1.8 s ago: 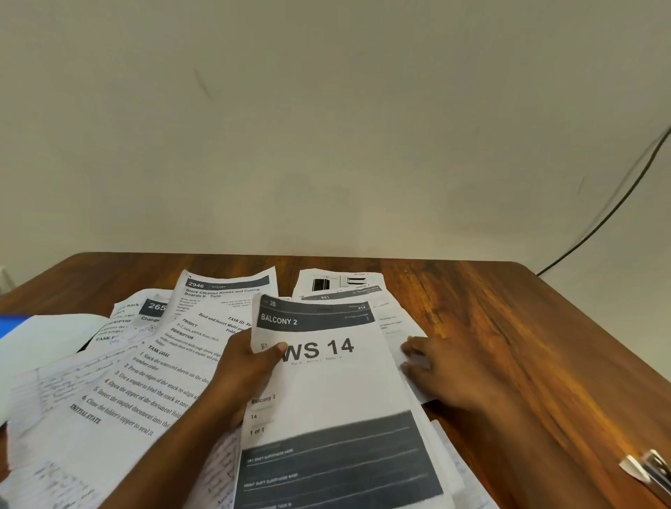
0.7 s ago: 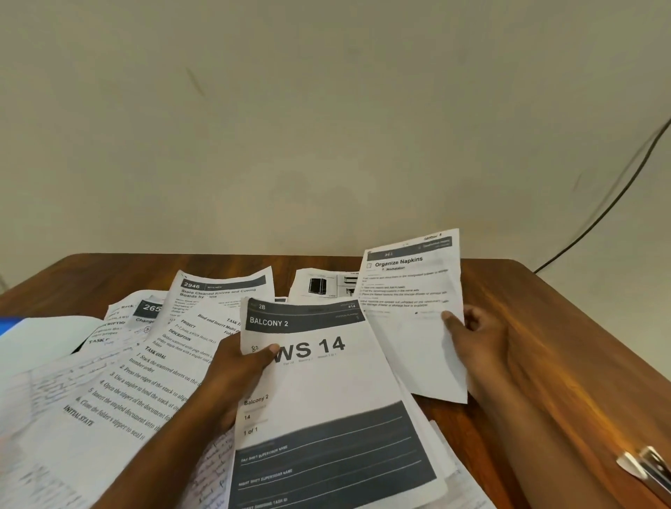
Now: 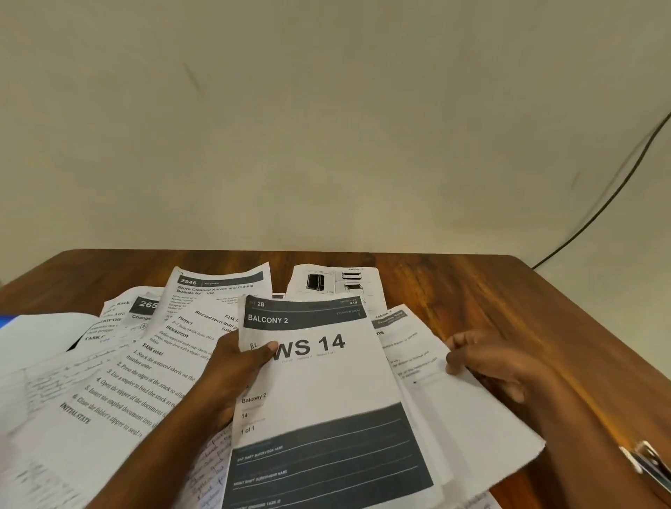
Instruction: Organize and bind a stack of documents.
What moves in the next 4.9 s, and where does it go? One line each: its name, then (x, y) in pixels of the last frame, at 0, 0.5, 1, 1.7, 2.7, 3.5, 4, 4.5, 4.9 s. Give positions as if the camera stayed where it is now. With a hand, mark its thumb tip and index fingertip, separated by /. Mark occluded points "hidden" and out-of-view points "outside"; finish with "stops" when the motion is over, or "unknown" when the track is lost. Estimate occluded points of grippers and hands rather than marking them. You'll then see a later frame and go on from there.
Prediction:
paper stack with WS 14 cover: (320, 395) (321, 397) (320, 393) (319, 395) (319, 401) (327, 396) (333, 384) (327, 374) (307, 365)
Organize Napkins printed sheet: (456, 399) (434, 386) (435, 385) (429, 382) (401, 358) hidden hidden hidden hidden
left hand: (275, 342)/(277, 336) (280, 344)/(282, 339) (278, 340)/(279, 335) (281, 342)/(282, 334) (288, 349)/(285, 335) (291, 343)/(283, 325) (296, 344)/(293, 336) (289, 335)/(284, 326) (266, 323)/(260, 317)
right hand: (441, 368)/(441, 366) (419, 338)/(415, 339) (435, 343)/(424, 335) (411, 326)/(415, 331) (399, 321)/(392, 314) (366, 342)/(364, 324) (380, 327)/(374, 317) (364, 331)/(355, 321) (379, 328)/(365, 347)

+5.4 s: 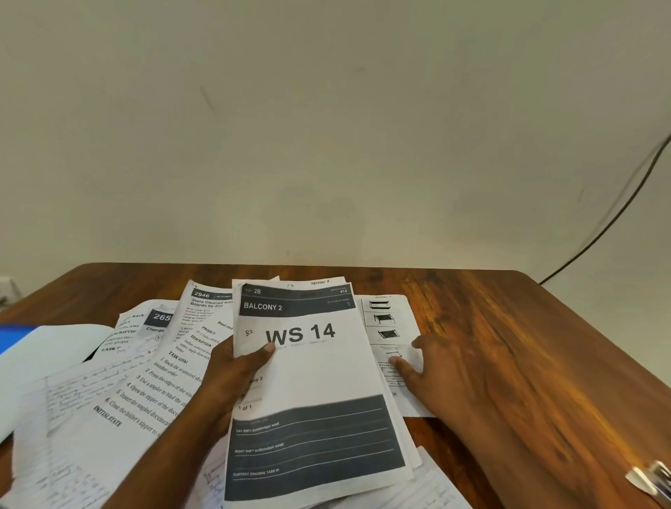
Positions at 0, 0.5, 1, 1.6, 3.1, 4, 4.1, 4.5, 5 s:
paper stack with WS 14 cover: (311, 386) (312, 387) (313, 387) (312, 387) (311, 386) (309, 344) (313, 348) (301, 363) (300, 392)
sheet with furniture diagrams: (390, 352) (403, 367) (403, 370) (405, 367) (417, 371) (443, 309) (443, 306) (449, 348) (450, 384)
left hand: (273, 343)/(267, 337) (276, 344)/(270, 334) (277, 342)/(268, 334) (277, 342)/(269, 333) (276, 344)/(269, 334) (267, 308)/(258, 290) (267, 305)/(254, 286) (234, 316)/(216, 293) (244, 312)/(233, 304)
right hand: (390, 356)/(407, 337) (385, 364)/(415, 336) (407, 362)/(419, 341) (425, 353)/(425, 340) (439, 331)/(440, 314) (493, 267)/(498, 256) (492, 255)/(493, 247) (445, 248)/(418, 249) (465, 317)/(418, 299)

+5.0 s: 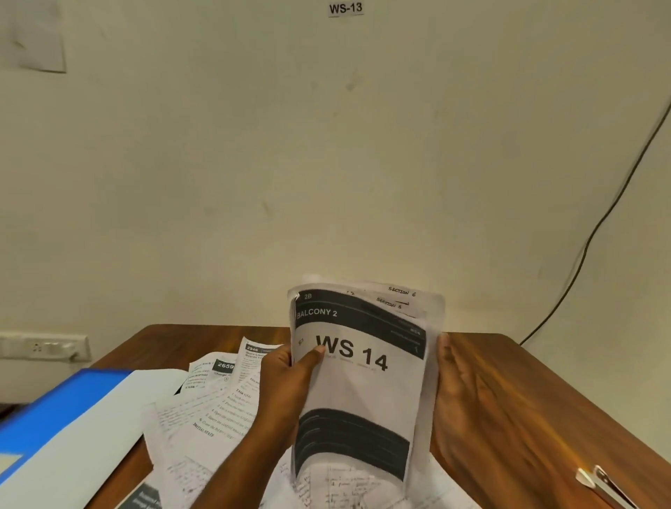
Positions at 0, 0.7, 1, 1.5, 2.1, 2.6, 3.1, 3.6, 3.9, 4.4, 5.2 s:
paper stack with WS 14 cover: (356, 386) (363, 385) (370, 383) (371, 410) (366, 402) (357, 398) (360, 407) (360, 404) (372, 402) stops
sheet with furniture diagrams: (430, 362) (405, 289) (401, 271) hidden hidden hidden hidden hidden hidden hidden hidden
left hand: (323, 343)/(314, 340) (325, 344)/(313, 338) (330, 344)/(298, 323) (340, 384)/(323, 371) (337, 409)/(317, 392) (336, 435)/(321, 414) (339, 449)/(329, 423) (333, 432)/(330, 414) (310, 422)/(311, 397) (320, 433)/(309, 431) (319, 436)/(314, 420)
right hand: (437, 339)/(417, 336) (393, 357)/(419, 346) (406, 353)/(425, 341) (389, 384)/(422, 359) (381, 411)/(415, 378) (372, 418)/(415, 389) (395, 389)/(392, 379) (385, 400)/(384, 392) (395, 403)/(392, 394) (397, 400)/(396, 391) (398, 401)/(396, 391)

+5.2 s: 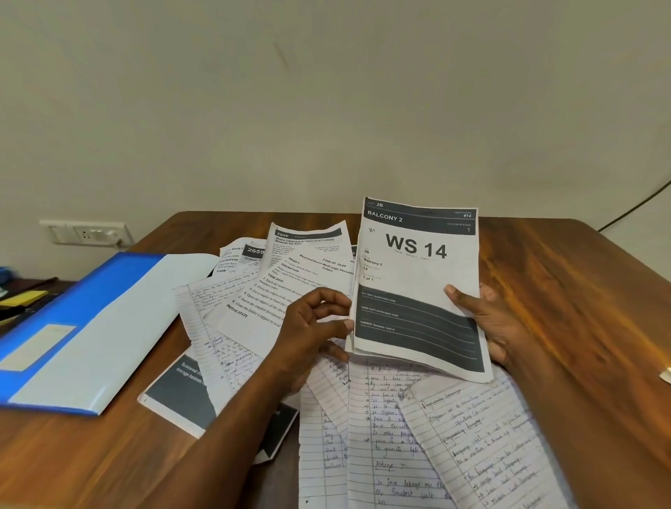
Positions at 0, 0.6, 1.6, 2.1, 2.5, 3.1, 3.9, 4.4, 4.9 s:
paper stack with WS 14 cover: (418, 287) (418, 288) (417, 289) (419, 287) (423, 282) (429, 275) stops
left hand: (355, 323)/(350, 307) (351, 318)/(365, 303) (366, 325)/(362, 329) (362, 318)/(366, 333) (367, 329)/(366, 339) (349, 325)/(344, 330) (354, 332)/(348, 329) (356, 325)/(350, 327) (344, 322)/(354, 310)
right hand: (447, 289)/(444, 279) (446, 291)/(444, 280) (446, 290)/(445, 278) (446, 289)/(446, 279) (450, 288)/(448, 274) (456, 286)/(456, 270) stops

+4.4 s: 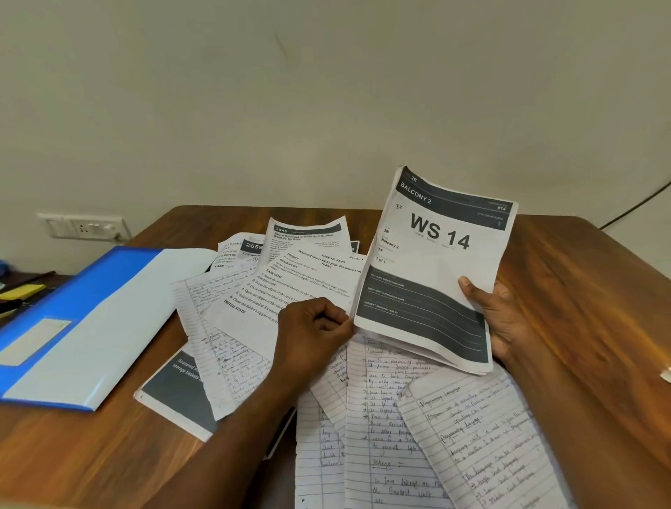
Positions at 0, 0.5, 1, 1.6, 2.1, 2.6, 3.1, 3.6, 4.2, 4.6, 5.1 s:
paper stack with WS 14 cover: (433, 273) (433, 273) (428, 278) (428, 277) (429, 278) (427, 279) (427, 278) (431, 278) (377, 297) (339, 273) (331, 274)
left hand: (354, 322)/(348, 324) (343, 319)/(352, 307) (371, 325)/(354, 303) (380, 323)/(367, 292) (377, 324)/(374, 288) (384, 325)/(350, 270) (369, 316)/(352, 280) (339, 310)/(357, 293) (349, 318)/(340, 302) (322, 294)/(306, 282) (309, 303)/(303, 288)
right hand: (457, 282)/(458, 266) (458, 282)/(459, 267) (454, 285)/(456, 268) (453, 282)/(456, 267) (452, 282)/(453, 268) (451, 282)/(451, 269) (451, 283)/(450, 269) (454, 282)/(456, 267) (418, 285)/(412, 277) (427, 288)/(417, 273) (425, 299)/(417, 276)

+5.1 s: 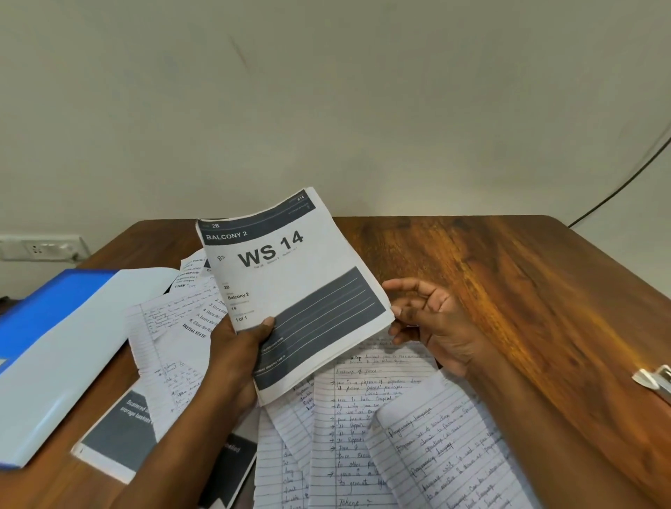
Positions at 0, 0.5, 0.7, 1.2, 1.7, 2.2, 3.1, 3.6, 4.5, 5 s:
paper stack with WS 14 cover: (294, 292) (295, 294) (292, 290) (289, 287) (363, 343) (360, 351) (365, 364) (376, 375) (376, 394) (374, 396)
left hand: (273, 324)/(267, 307) (274, 323)/(266, 305) (270, 316)/(260, 301) (268, 311)/(253, 298) (322, 353)/(318, 328) (318, 359)/(312, 325) (328, 363)/(315, 310) (341, 356)/(326, 297) (288, 316)/(286, 301) (280, 310)/(282, 309)
right hand: (392, 314)/(384, 288) (390, 314)/(382, 305) (387, 308)/(377, 309) (387, 329)/(389, 320) (418, 286)/(421, 272) (429, 279)/(433, 263) (430, 280)/(434, 260) (422, 290)/(420, 279) (399, 300)/(396, 289) (399, 300)/(395, 289)

